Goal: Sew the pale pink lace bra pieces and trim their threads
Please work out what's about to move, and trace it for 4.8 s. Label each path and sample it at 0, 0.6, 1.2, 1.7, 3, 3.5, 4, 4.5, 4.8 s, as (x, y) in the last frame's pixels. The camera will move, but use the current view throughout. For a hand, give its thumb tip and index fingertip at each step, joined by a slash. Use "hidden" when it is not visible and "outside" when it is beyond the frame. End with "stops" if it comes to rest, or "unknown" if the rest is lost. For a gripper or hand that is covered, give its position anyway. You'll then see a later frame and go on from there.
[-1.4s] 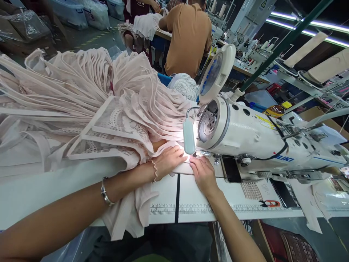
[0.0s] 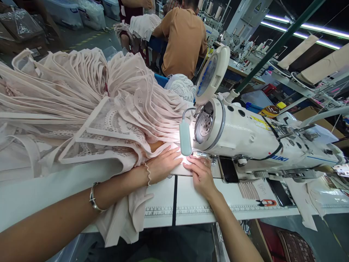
pale pink lace bra piece: (134, 151) (137, 147) (134, 147) (134, 149) (135, 144) (135, 141) (135, 139) (130, 131) (130, 131)
left hand: (170, 162)/(181, 161) (175, 158)/(183, 156) (180, 159)/(178, 154) (179, 157)/(176, 156) (179, 156)/(178, 154) (179, 156)/(179, 153) (173, 144)/(176, 147) unknown
right hand: (194, 167)/(184, 167) (195, 166)/(184, 161) (196, 164)/(184, 155) (196, 155)/(188, 153) (196, 163)/(185, 152) (195, 162)/(185, 152) (195, 160)/(185, 154) (183, 170)/(177, 166) (172, 186)/(167, 188)

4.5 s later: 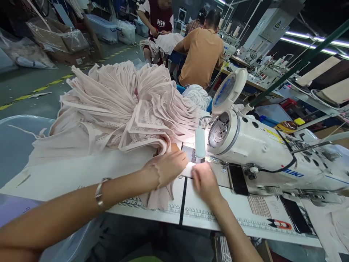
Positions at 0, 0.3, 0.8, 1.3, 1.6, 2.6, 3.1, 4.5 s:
pale pink lace bra piece: hidden (165, 168) (162, 155) (162, 150) (161, 149) (161, 158) (161, 158) (158, 158)
right hand: (193, 173)/(188, 168) (182, 186)/(177, 187) (218, 161)/(217, 161) (214, 165)/(210, 163) (205, 170)/(201, 168) (199, 169)/(198, 169) (197, 174)/(196, 166) (205, 168)/(195, 159)

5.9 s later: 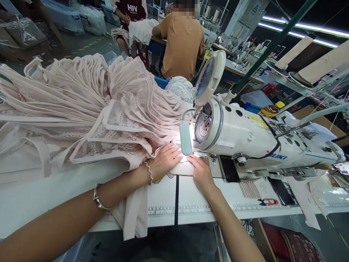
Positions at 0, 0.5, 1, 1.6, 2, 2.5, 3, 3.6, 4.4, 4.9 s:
pale pink lace bra piece: (137, 154) (139, 156) (140, 157) (140, 157) (137, 154) (138, 150) (139, 149) (141, 149) (140, 146) (140, 144)
left hand: (180, 158)/(181, 159) (179, 161)/(185, 160) (180, 164)/(177, 168) (178, 163)/(178, 167) (170, 163)/(181, 161) (175, 161)/(180, 161) (178, 159)/(181, 157) (176, 155)/(174, 160) (179, 154)/(179, 155) (179, 154)/(178, 155)
right hand: (197, 164)/(185, 157) (192, 164)/(187, 161) (190, 162)/(187, 168) (195, 168)/(185, 166) (196, 166)/(185, 167) (196, 167)/(185, 163) (196, 165)/(185, 158) (197, 161)/(189, 153) (199, 162)/(188, 155) (198, 163)/(187, 155)

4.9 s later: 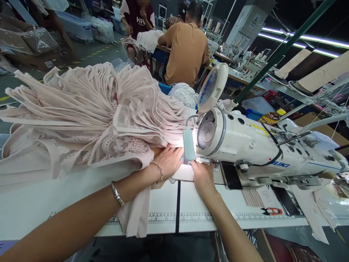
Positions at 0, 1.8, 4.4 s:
pale pink lace bra piece: (143, 148) (144, 146) (143, 133)
left hand: (180, 159)/(180, 160) (176, 167)/(177, 169) (174, 175)/(177, 173)
right hand: (199, 169)/(189, 160) (192, 165)/(189, 163) unknown

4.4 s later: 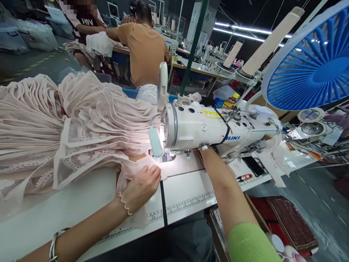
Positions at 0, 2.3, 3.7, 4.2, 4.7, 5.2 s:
pale pink lace bra piece: (127, 166) (125, 168) (131, 169) (133, 170) (131, 168) (128, 168)
left hand: (153, 175)/(158, 173) (153, 180)/(164, 175) (161, 173)/(166, 166) (161, 174)/(170, 167) (163, 175)/(169, 166) (161, 169)/(164, 169)

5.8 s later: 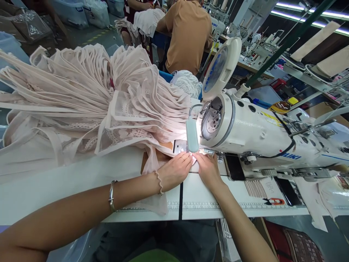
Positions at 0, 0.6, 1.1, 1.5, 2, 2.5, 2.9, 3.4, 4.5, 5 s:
pale pink lace bra piece: (153, 151) (152, 149) (152, 148) (152, 147) (149, 147) (148, 147) (150, 148) (149, 148) (149, 144) (151, 144)
left hand: (187, 166)/(194, 160) (188, 163)/(193, 158) (187, 160)/(191, 158) (187, 161)/(193, 156) (180, 156)/(185, 157) (182, 159)/(188, 159) (184, 157)/(183, 163) (181, 159)/(187, 161) (180, 156)/(183, 159) (183, 155)/(185, 153)
right hand: (202, 159)/(191, 152) (201, 159)/(190, 153) (200, 158)/(190, 152) (199, 157)/(190, 153) (201, 160)/(189, 156) (195, 160)/(191, 159) (194, 159)/(191, 165) (198, 162)/(191, 160) (201, 164)/(189, 160) (200, 161)/(189, 153)

